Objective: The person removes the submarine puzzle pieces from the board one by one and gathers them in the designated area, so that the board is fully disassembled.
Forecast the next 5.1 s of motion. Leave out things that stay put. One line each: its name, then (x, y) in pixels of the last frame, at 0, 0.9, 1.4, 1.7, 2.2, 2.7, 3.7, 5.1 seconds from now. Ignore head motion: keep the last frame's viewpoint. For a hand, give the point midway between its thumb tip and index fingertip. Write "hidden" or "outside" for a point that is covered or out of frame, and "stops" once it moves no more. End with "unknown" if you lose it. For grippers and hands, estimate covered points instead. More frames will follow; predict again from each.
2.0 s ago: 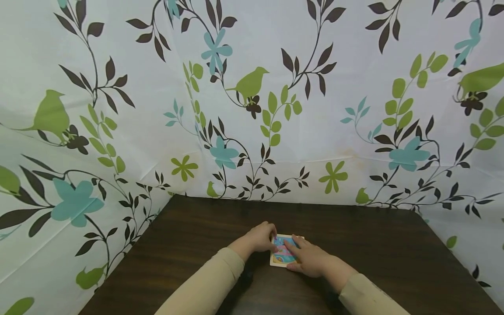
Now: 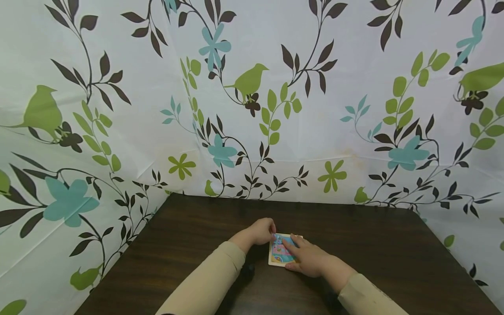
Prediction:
light blue corner puzzle piece: (277, 239) (238, 228) (210, 230) stops
left hand: (274, 240) (233, 226) (204, 230) (204, 230) (230, 223) (276, 239) (284, 247) (281, 247)

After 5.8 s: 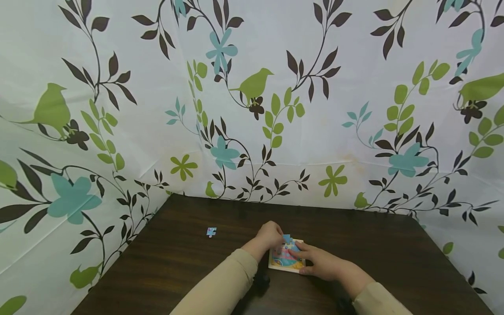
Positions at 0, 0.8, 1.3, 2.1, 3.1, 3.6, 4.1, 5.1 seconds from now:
blue edge puzzle piece with two tabs: (287, 239) (243, 228) (234, 231) hidden (233, 232) stops
left hand: (282, 244) (238, 229) (224, 232) (242, 229) (289, 247) stops

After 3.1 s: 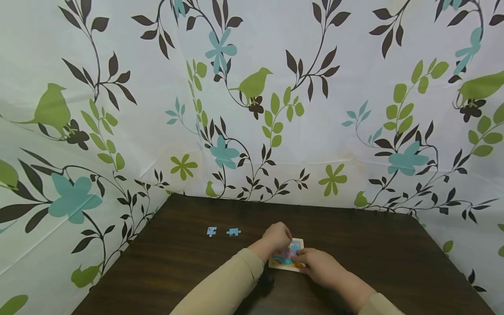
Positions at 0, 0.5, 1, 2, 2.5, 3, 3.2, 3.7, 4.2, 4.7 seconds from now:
blue corner puzzle piece with pink spot: (295, 246) (296, 246) (295, 245) (296, 246) (292, 236) (254, 229) (253, 235) (254, 236) hidden hidden
left hand: (289, 246) (290, 247) (289, 248) (290, 246) (287, 237) (248, 229) (246, 235) (250, 232) (275, 253) (274, 254)

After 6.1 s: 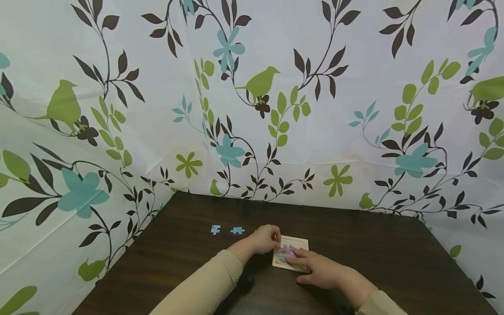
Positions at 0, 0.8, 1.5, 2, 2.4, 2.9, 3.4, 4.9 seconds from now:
pale pink edge puzzle piece: (281, 248) (233, 239) (207, 251) stops
left hand: (278, 247) (227, 237) (199, 250) (219, 241) (275, 246) (289, 254) (289, 253) (286, 245)

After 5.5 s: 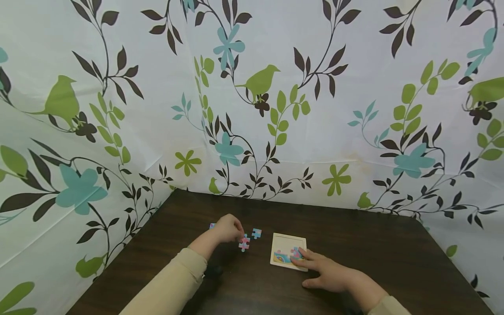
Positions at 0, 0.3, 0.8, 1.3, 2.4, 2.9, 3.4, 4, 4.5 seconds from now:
bright pink center puzzle piece: (244, 242) (233, 246) (231, 250) stops
blue, pink and yellow edge puzzle piece: (296, 251) (296, 251) (296, 251) (296, 251) (297, 251) (299, 250) (300, 250) (299, 251) (290, 230)
left hand: (240, 240) (226, 243) (225, 248) (243, 242) (296, 256) (295, 256) (294, 250) (294, 250) (286, 230)

